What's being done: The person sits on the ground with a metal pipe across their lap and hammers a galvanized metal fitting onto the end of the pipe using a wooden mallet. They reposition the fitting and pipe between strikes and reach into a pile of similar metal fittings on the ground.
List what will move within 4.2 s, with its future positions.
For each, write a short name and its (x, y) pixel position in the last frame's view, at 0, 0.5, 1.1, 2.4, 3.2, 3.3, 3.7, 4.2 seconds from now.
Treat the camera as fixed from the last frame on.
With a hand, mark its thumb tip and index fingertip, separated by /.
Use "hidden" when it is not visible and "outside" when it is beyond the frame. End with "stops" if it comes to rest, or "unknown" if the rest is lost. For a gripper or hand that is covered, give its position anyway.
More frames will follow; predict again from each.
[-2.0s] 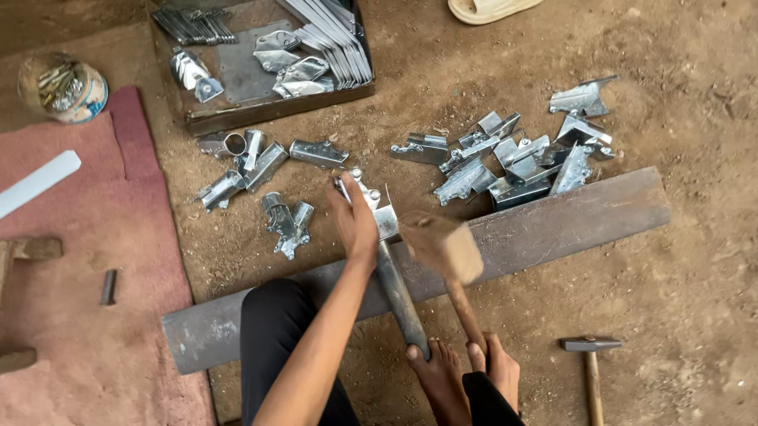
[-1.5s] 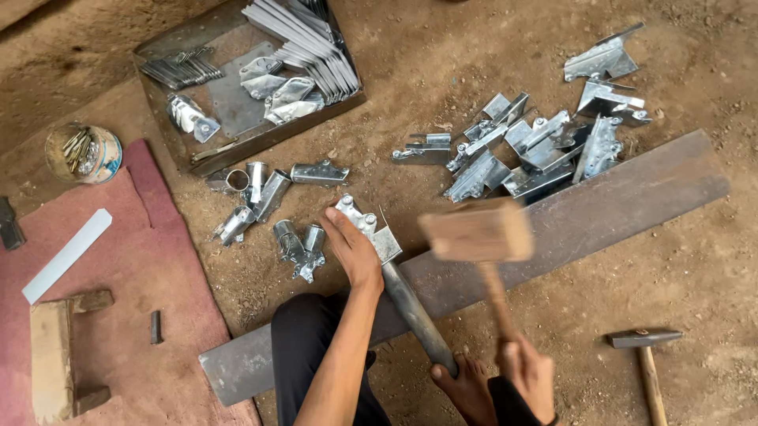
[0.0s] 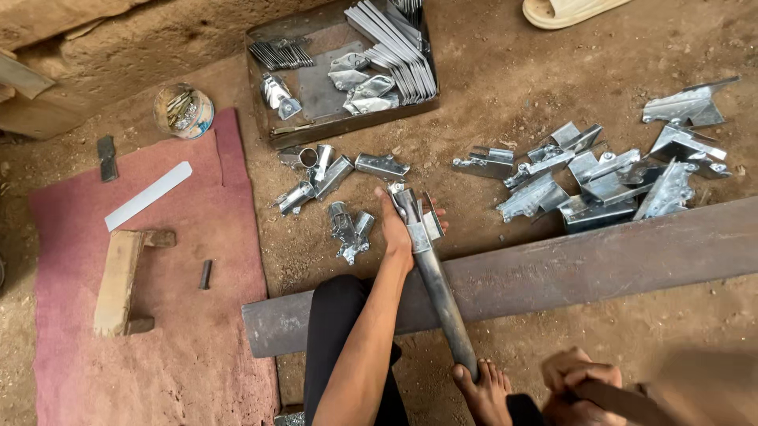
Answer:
wooden mallet: (681, 396) (458, 242) (700, 361) (529, 300) outside (679, 373) (751, 279) (507, 186)
galvanized metal fitting: (413, 218) (406, 211) (410, 217) (407, 206) (432, 238) (432, 235) (431, 233) (425, 227)
dark metal pipe: (443, 298) (439, 298) (440, 296) (429, 273) (447, 301) (447, 298) stops
left hand: (376, 192)/(430, 200) (377, 193)/(415, 198) (395, 205)/(425, 203) (449, 195)/(408, 205) (370, 185)/(381, 190) (370, 185)/(381, 192) (369, 188)/(382, 192) (363, 181)/(376, 182)
right hand: (451, 368)/(466, 340) (521, 340)/(529, 334) (539, 350)/(540, 336) (466, 383)/(460, 362) (558, 352)/(564, 347) (554, 335)/(558, 328) (529, 314)/(524, 324) (534, 295)/(527, 295)

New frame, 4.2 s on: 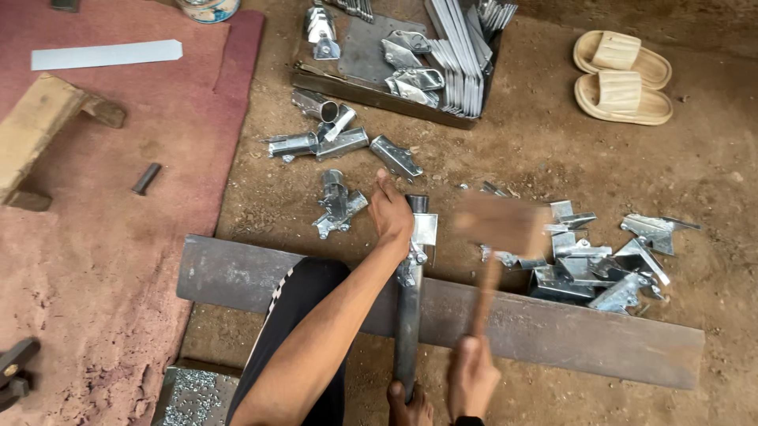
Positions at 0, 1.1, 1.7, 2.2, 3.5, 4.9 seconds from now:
wooden mallet: (500, 237) (565, 394) (445, 246) (622, 290) (469, 417) (469, 417)
galvanized metal fitting: (418, 243) (412, 229) (410, 233) (411, 234) (408, 165) (446, 203)
dark metal pipe: (409, 314) (402, 306) (404, 309) (405, 307) (387, 280) (423, 288)
left hand: (383, 171)/(387, 176) (382, 170)/(394, 191) (382, 167)/(407, 191) (385, 165)/(411, 195) (372, 92)/(405, 120) (425, 206)/(435, 190)
right hand: (486, 346)/(476, 342) (538, 357)/(514, 357) (460, 358)/(460, 371) (489, 362)/(489, 353) (395, 392)/(420, 386) (389, 371)/(405, 361)

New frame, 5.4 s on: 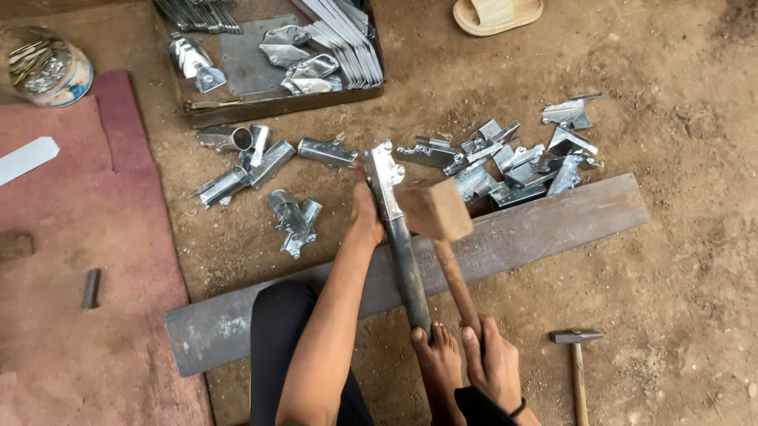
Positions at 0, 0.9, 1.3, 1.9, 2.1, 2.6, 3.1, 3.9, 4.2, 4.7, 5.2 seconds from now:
wooden mallet: (436, 222) (659, 352) (616, 361) (446, 214) (490, 202) (640, 325) (439, 227) (527, 276) (624, 261) (475, 249) (471, 277)
galvanized metal fitting: (383, 180) (384, 178) (386, 179) (389, 179) (388, 177) (386, 180) (385, 182) (390, 191) (391, 190) (372, 131) (319, 183)
dark metal pipe: (405, 266) (405, 267) (406, 263) (409, 263) (408, 260) (407, 265) (406, 268) (405, 261) (408, 261) (406, 247) (407, 266)
left hand: (347, 159)/(391, 173) (378, 178)/(399, 185) (377, 178)/(399, 184) (376, 173)/(400, 179) (379, 170)/(399, 178) (379, 171)/(400, 183) (380, 173)/(399, 184) (356, 162)/(401, 181) (358, 163)/(401, 180) (334, 123)/(376, 124) (333, 109)/(337, 108)
right hand: (471, 334)/(471, 328) (495, 336)/(490, 328) (513, 337)/(508, 335) (471, 298)/(479, 298) (484, 299)/(485, 304) (500, 336)/(488, 325) (443, 323)/(465, 310) (483, 317)/(482, 313) (500, 305)/(498, 293) (437, 325)/(453, 326) (419, 343)/(439, 338)

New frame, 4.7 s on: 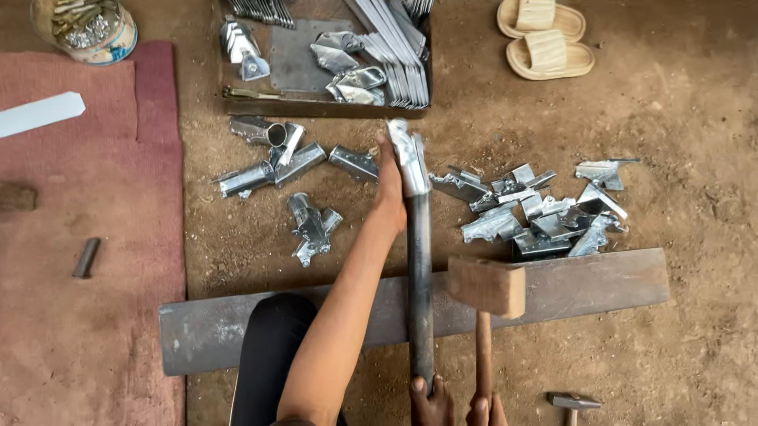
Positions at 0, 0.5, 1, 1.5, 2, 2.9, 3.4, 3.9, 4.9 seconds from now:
wooden mallet: (486, 296) (477, 323) (469, 329) (494, 314) (496, 319) (501, 311) (469, 241) (501, 314) (496, 287)
galvanized metal fitting: (409, 159) (343, 200) stops
galvanized metal fitting: (459, 186) (459, 186) (476, 192) (419, 233) (426, 237) (433, 222) stops
dark metal pipe: (419, 284) (418, 305) (418, 305) (418, 305) (418, 305) (429, 302) (428, 302) (427, 304) (418, 309)
left hand: (374, 144)/(416, 153) (382, 134)/(384, 133) (484, 189)/(497, 191) (454, 278)/(452, 263) (426, 209)/(389, 190) (411, 189)/(405, 191) (409, 186)/(416, 213) (404, 187)/(410, 218) (426, 185)/(411, 180)
right hand: (434, 371)/(449, 373) (411, 385)/(430, 381) (398, 390)/(422, 390) (414, 377)/(437, 368) (409, 367)/(441, 361) (489, 391)/(498, 387) (479, 346)/(489, 339) (481, 392)/(487, 387) (489, 381)/(469, 382)

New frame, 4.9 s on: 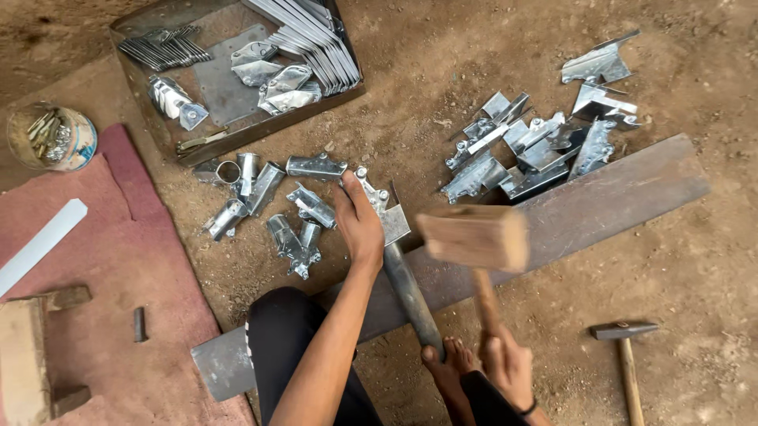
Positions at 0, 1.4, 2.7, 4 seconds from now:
wooden mallet: (476, 246) (456, 250) (722, 297) (445, 192)
dark metal pipe: (407, 290) (409, 280) (420, 268) (417, 266)
left hand: (349, 178)/(347, 172) (332, 182)/(382, 194) (345, 179)/(379, 191) (346, 179)/(376, 186)
right hand: (495, 341)/(482, 344) (509, 332)/(502, 336) (522, 317)/(509, 311) (477, 293)/(483, 291)

